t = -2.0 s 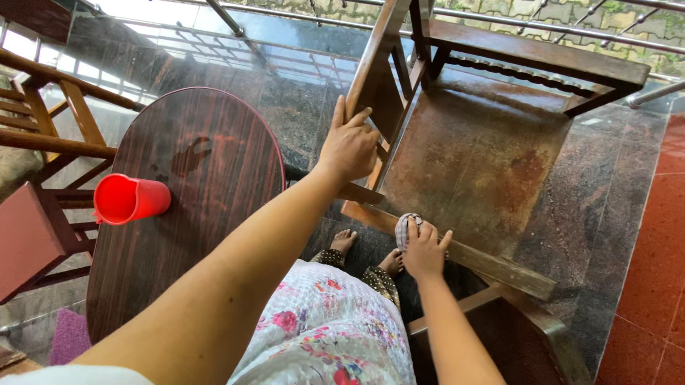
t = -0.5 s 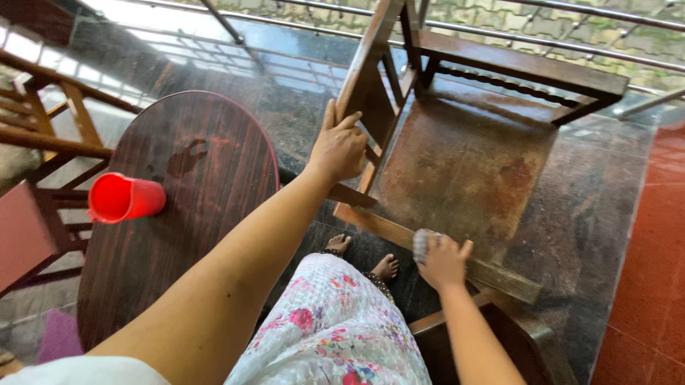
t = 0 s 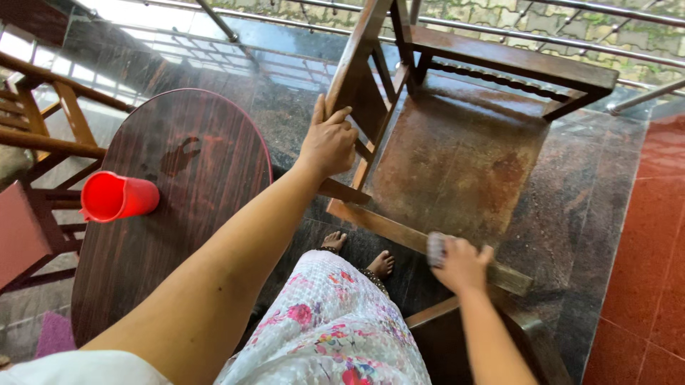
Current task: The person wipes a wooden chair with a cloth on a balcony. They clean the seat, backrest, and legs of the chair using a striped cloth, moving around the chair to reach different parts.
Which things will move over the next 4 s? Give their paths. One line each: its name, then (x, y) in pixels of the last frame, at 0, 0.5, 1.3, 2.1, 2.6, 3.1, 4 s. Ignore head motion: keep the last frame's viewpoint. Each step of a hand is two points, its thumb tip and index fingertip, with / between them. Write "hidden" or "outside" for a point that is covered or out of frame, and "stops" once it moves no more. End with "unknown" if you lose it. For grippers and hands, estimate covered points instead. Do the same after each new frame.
red and white striped cloth: (439, 249) (416, 240) (439, 248) (406, 234) (377, 219) (358, 215) (370, 214)
left hand: (348, 144)/(347, 140) (350, 146)/(345, 142) (349, 149)/(345, 144) (348, 140)/(344, 140) (344, 144)/(342, 141) (351, 158)/(340, 145) (350, 155)/(345, 147)
right hand: (435, 269)/(446, 240) (414, 256)/(424, 232) (435, 267)/(447, 238) (411, 254)/(406, 226) (380, 237)/(378, 214) (340, 228)/(335, 213) (340, 232)/(336, 215)

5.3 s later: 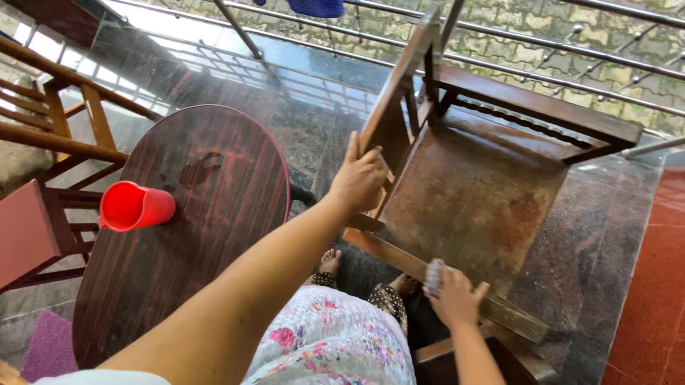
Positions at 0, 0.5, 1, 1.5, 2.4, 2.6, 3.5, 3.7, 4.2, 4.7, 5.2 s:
red and white striped cloth: (435, 277) (427, 271) (486, 309) (446, 279) (448, 268) (485, 295) (513, 312) (529, 330) (502, 308) (523, 317) (464, 282)
left hand: (376, 185)/(378, 171) (371, 185)/(376, 167) (371, 186)/(374, 171) (422, 280)/(423, 247) (420, 276)/(438, 250) (419, 275)/(439, 249) (419, 272)/(443, 247) (418, 268)/(443, 246) (420, 278)/(443, 247) (417, 273)/(441, 246) (415, 273)/(440, 247)
right hand: (426, 291)/(446, 266) (418, 286)/(437, 266) (480, 318)/(493, 303) (437, 293)/(456, 274) (442, 276)/(454, 266) (478, 301)/(495, 298) (508, 302)/(515, 310) (519, 311)/(525, 321) (490, 307)/(496, 316) (525, 327)/(537, 319) (450, 300)/(458, 267)

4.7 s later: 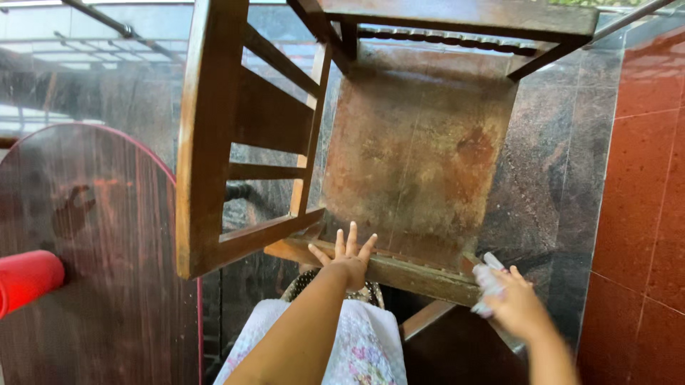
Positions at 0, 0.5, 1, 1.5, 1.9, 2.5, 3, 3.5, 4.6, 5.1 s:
red and white striped cloth: (488, 283) (408, 272) (438, 280) (416, 277) (459, 294) (398, 282) (378, 281) (366, 280) (459, 298) (342, 256)
left hand: (351, 279)/(375, 234) (348, 279)/(375, 235) (350, 281)/(373, 234) (347, 279)/(372, 234) (346, 284)/(370, 238) (347, 283)/(368, 238) (273, 312)/(269, 274) (257, 310)/(250, 277) (333, 231)/(325, 220) (324, 210)/(316, 199)
right hand: (491, 296)/(503, 281) (397, 298)/(397, 257) (421, 298)/(429, 264) (400, 298)/(407, 259) (433, 306)/(446, 273) (374, 292)/(381, 259) (345, 297)/(372, 259) (358, 296)/(351, 271) (427, 300)/(459, 280) (323, 232)/(330, 240)

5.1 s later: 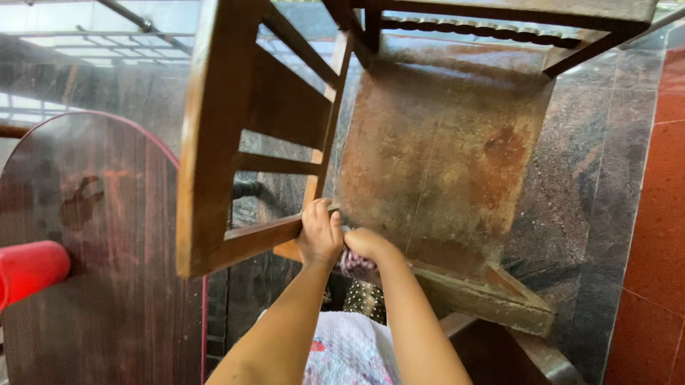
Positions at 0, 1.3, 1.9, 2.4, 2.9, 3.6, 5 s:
red and white striped cloth: (354, 260) (485, 284) (374, 249) (369, 255) (388, 262) (416, 271) (467, 275)
left hand: (337, 211)/(329, 198) (344, 207)/(338, 198) (343, 210)/(336, 199) (342, 215)/(336, 204) (342, 219)/(339, 211) (342, 220)/(337, 214) (340, 219)/(334, 220)
right hand: (335, 234)/(342, 242) (465, 273)/(473, 267) (368, 259)/(369, 243) (346, 248)/(345, 257) (344, 252)/(340, 256) (404, 278)/(408, 279) (462, 281)/(461, 268)

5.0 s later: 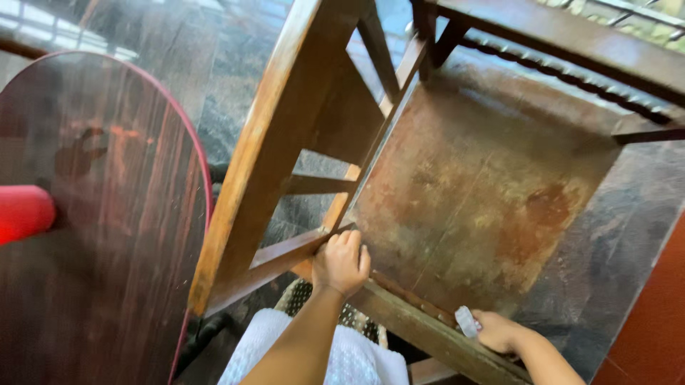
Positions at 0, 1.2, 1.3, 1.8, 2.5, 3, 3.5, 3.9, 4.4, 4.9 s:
red and white striped cloth: (468, 322) (471, 171) (414, 187) (484, 120) (453, 147) (394, 227) (485, 171) (442, 254) (483, 270) (566, 157)
right hand: (463, 328)/(463, 312) (425, 180)/(458, 161) (389, 214)/(404, 182) (443, 130)/(461, 105) (427, 175)/(441, 147) (392, 263)/(382, 247) (452, 195)/(463, 169) (446, 291)/(435, 267) (487, 314)/(464, 287) (521, 157)/(543, 148)

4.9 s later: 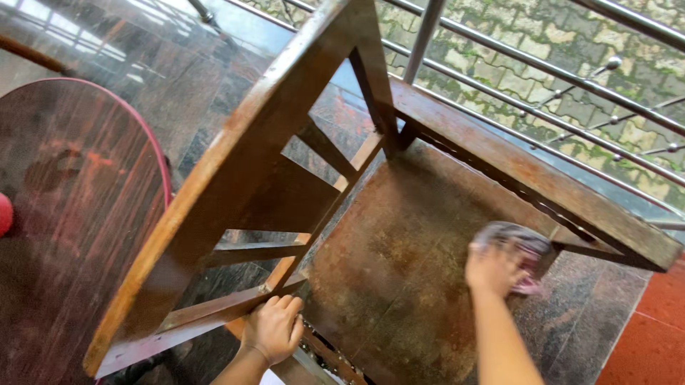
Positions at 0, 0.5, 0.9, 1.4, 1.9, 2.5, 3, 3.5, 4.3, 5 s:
red and white striped cloth: (514, 252) (354, 277) (417, 205) (402, 213) (438, 243) (532, 227) (448, 340) (463, 257) (427, 208) (415, 235)
left hand: (299, 318)/(295, 312) (308, 324)/(302, 320) (309, 322)/(302, 318) (309, 324)/(307, 309) (304, 321)/(303, 303) (304, 313)/(304, 299) (306, 312)/(304, 301) (308, 315)/(304, 308) (314, 319)/(308, 315) (310, 318)/(304, 314)
right hand: (473, 244)/(495, 238) (350, 309)/(344, 284) (391, 222)/(401, 194) (393, 235)/(400, 216) (420, 259)/(431, 237) (501, 240)/(517, 221) (440, 375)/(431, 340) (434, 263)/(456, 241) (401, 215)/(408, 193) (402, 256)/(407, 235)

